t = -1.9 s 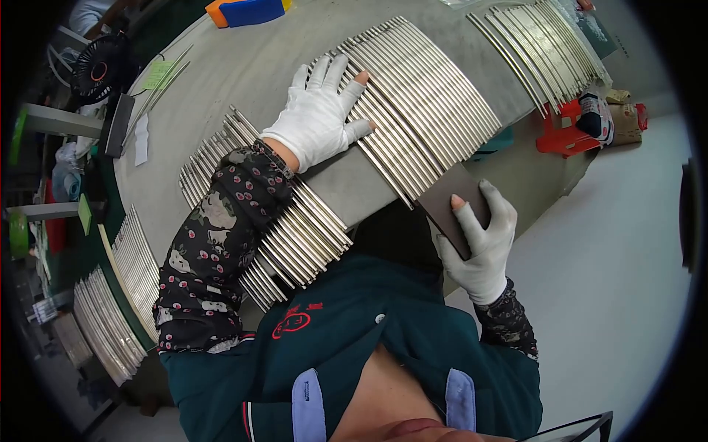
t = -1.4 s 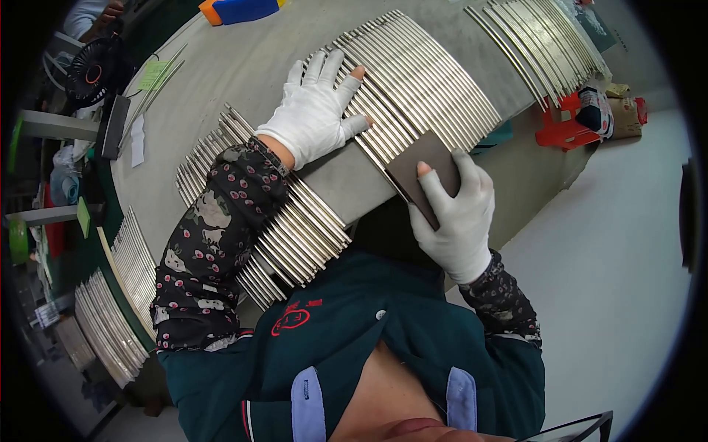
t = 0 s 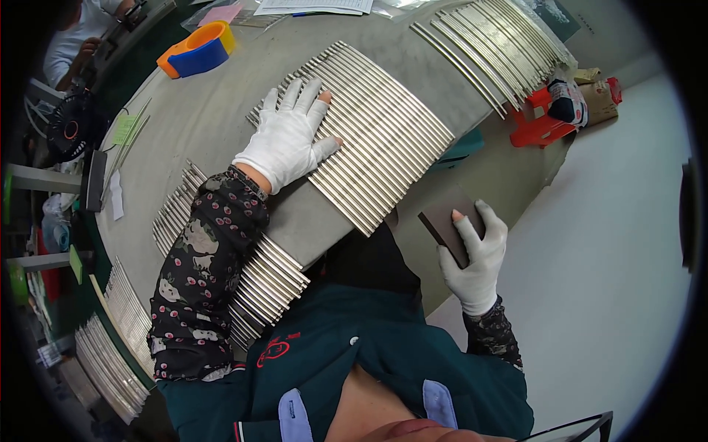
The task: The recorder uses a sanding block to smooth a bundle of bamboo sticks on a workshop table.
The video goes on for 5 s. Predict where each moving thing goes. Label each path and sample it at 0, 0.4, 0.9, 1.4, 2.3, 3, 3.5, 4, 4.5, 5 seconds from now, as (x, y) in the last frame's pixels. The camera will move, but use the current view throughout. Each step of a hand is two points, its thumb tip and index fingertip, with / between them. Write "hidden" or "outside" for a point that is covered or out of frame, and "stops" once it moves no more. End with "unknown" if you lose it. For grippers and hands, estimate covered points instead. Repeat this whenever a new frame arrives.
dark brown sanding block: (450, 225) (453, 222) (464, 227) (452, 209) (394, 260) (401, 256) (390, 258) (397, 252) (370, 240) (362, 228)
loose batch of shiny sticks: (252, 269) (252, 269) (252, 269) (242, 255) (261, 225) (270, 221) (278, 210) (275, 222) stops
left hand: (335, 140)/(323, 92) (357, 120)/(342, 76) (264, 225)/(270, 149) (262, 228)/(267, 169) (276, 131)/(276, 90) (252, 163)/(237, 114) (244, 146)/(241, 106) (271, 213)/(278, 157) (274, 218)/(282, 157) (276, 217)/(283, 156)
right hand: (447, 248)/(457, 215) (450, 249)/(461, 216) (457, 247)/(470, 215) (448, 236)/(459, 198) (399, 286)/(394, 258) (398, 283)/(402, 251) (389, 283)/(391, 256) (395, 281)/(400, 249) (369, 269)/(358, 236) (361, 260)/(352, 228)

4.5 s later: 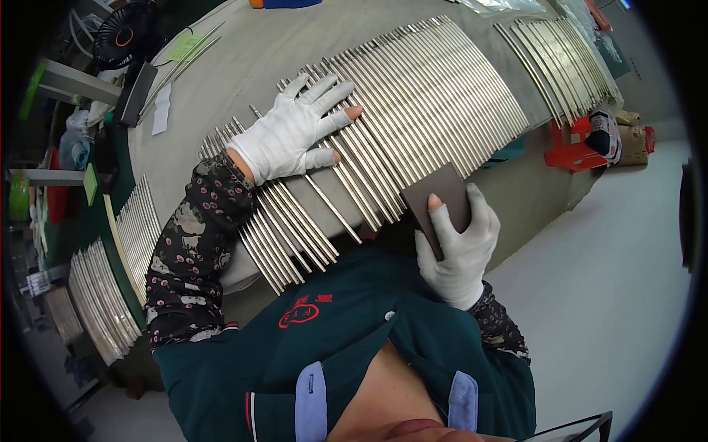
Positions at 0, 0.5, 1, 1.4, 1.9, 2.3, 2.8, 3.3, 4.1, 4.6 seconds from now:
dark brown sanding block: (437, 203) (430, 190) (445, 219) (434, 208) (443, 191) (437, 185) (430, 186) (428, 174) (427, 163) (444, 145)
loose batch of shiny sticks: (345, 166) (342, 167) (337, 170) (334, 170) (332, 171) (327, 168) (322, 171) stops
single shiny stick: hidden hidden hidden hidden hidden (362, 144) (357, 139) (355, 137) (357, 119) (357, 118)
left hand: (343, 162)/(362, 106) (343, 162)/(363, 105) (333, 167)/(354, 110) (330, 168)/(355, 110) (330, 169)/(352, 113) (331, 163)/(346, 112) (321, 78)/(299, 67) (319, 78)/(300, 66) (311, 45)/(310, 52) (309, 48)/(309, 55)
right hand: (425, 233)/(433, 195) (419, 223)/(425, 186) (435, 249)/(446, 214) (420, 233)/(426, 198) (432, 226)/(442, 186) (426, 219)/(436, 179) (414, 220)/(431, 179) (408, 212)/(428, 167) (405, 199)/(431, 154) (427, 171)/(449, 135)

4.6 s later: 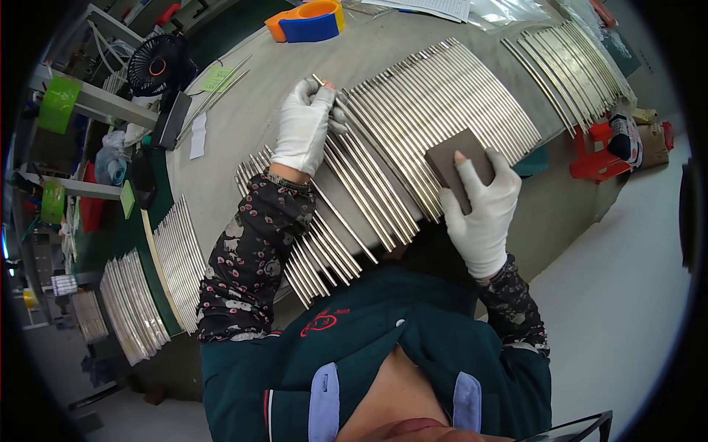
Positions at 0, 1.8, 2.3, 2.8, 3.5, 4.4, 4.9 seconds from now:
dark brown sanding block: (459, 166) (397, 173) (397, 175) (397, 176) (471, 151) (413, 172) (405, 169)
right hand: (445, 191)/(463, 156) (400, 199)/(405, 160) (394, 215)/(392, 175) (401, 202)/(404, 162) (459, 177)/(475, 143) (409, 207)/(411, 168) (400, 208)/(401, 168)

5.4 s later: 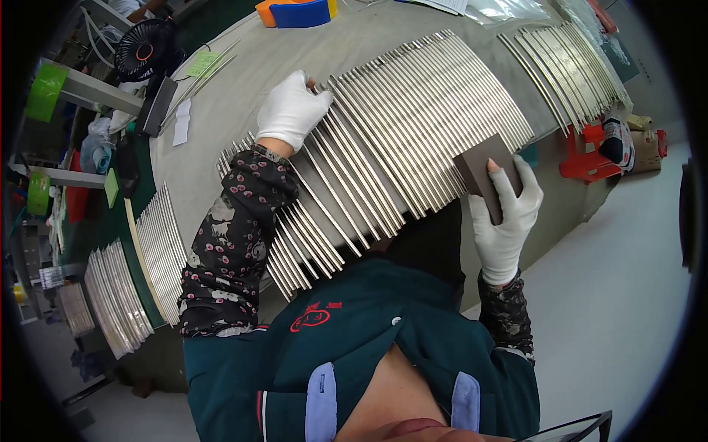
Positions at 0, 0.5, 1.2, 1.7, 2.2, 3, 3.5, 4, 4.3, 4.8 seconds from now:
dark brown sanding block: (487, 172) (455, 191) (429, 165) (479, 234) (465, 234) (460, 226) (456, 221) (441, 218) (440, 213) (448, 233)
loose batch of shiny sticks: (337, 182) (349, 179) (346, 175) (358, 175) (362, 181) (361, 180) (346, 184) (343, 182) (341, 181) (349, 180)
left hand: (327, 92)/(312, 86) (369, 167)/(379, 118) (365, 173)/(378, 122) (367, 165)/(379, 115) (360, 153)/(369, 100) (374, 140)/(381, 81) (345, 171)/(356, 120) unknown
right hand: (472, 198)/(491, 164) (445, 221)/(456, 181) (427, 198)/(427, 157) (466, 260)/(482, 226) (453, 260)/(470, 228) unknown

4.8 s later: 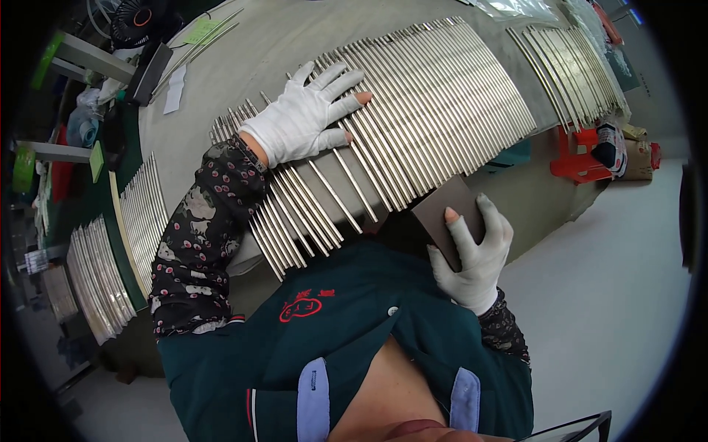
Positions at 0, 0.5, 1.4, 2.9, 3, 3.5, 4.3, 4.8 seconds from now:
dark brown sanding block: (447, 217) (424, 226) (471, 209) (374, 253) (385, 252) (472, 180) (480, 183) (444, 193)
loose batch of shiny sticks: (354, 152) (348, 151) (329, 164) (342, 155) (344, 158) (341, 157) (320, 163) (323, 158)
left hand: (349, 135)/(365, 94) (329, 92)/(328, 53) (334, 137)/(333, 84) (328, 98)/(334, 58) (353, 130)/(365, 84) (366, 159)/(380, 109) (302, 168)/(309, 102) (287, 163)/(292, 114)
right hand: (439, 247)/(450, 211) (415, 253)/(423, 223) (456, 234)/(477, 200) (379, 260)/(370, 267) (395, 254)/(382, 263) (459, 203)/(481, 164) (470, 210)/(491, 166) (438, 225)/(451, 177)

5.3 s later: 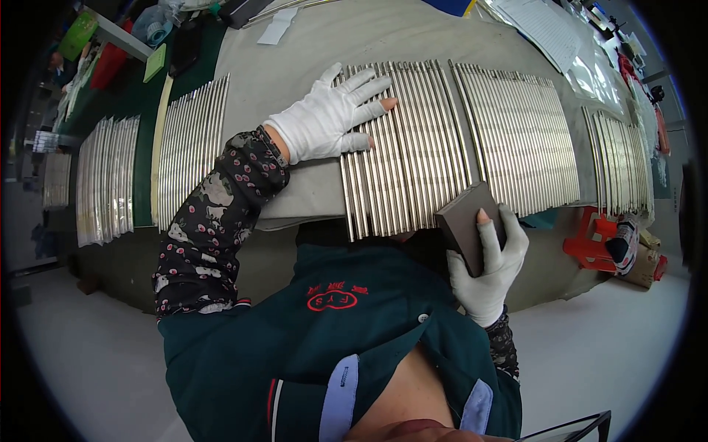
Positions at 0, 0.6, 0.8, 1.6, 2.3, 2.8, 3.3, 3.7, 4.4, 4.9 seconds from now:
dark brown sanding block: (471, 224) (448, 218) (440, 206) (436, 199) (400, 188) (399, 181) (401, 188) (423, 184) (494, 195) (454, 209)
single shiny stick: hidden hidden (388, 148) (390, 130) (380, 137) (377, 134) (378, 135) (379, 137) (386, 147) (382, 151)
left hand: (372, 145)/(389, 100) (388, 110)/(389, 72) (384, 85)/(366, 57) (380, 50)/(373, 46) (367, 57)/(367, 61) (371, 58)/(364, 63) (374, 59)/(364, 63) (376, 59)/(359, 65) (383, 84)/(352, 66) (374, 116)/(378, 71)
right hand: (456, 252)/(484, 210) (428, 249)/(456, 202) (409, 240)/(451, 189) (407, 232)/(448, 186) (392, 225)/(396, 182) (391, 222)/(393, 177) (394, 225)/(396, 186) (411, 217)/(419, 176) (476, 215)/(499, 180) (438, 240)/(453, 199)

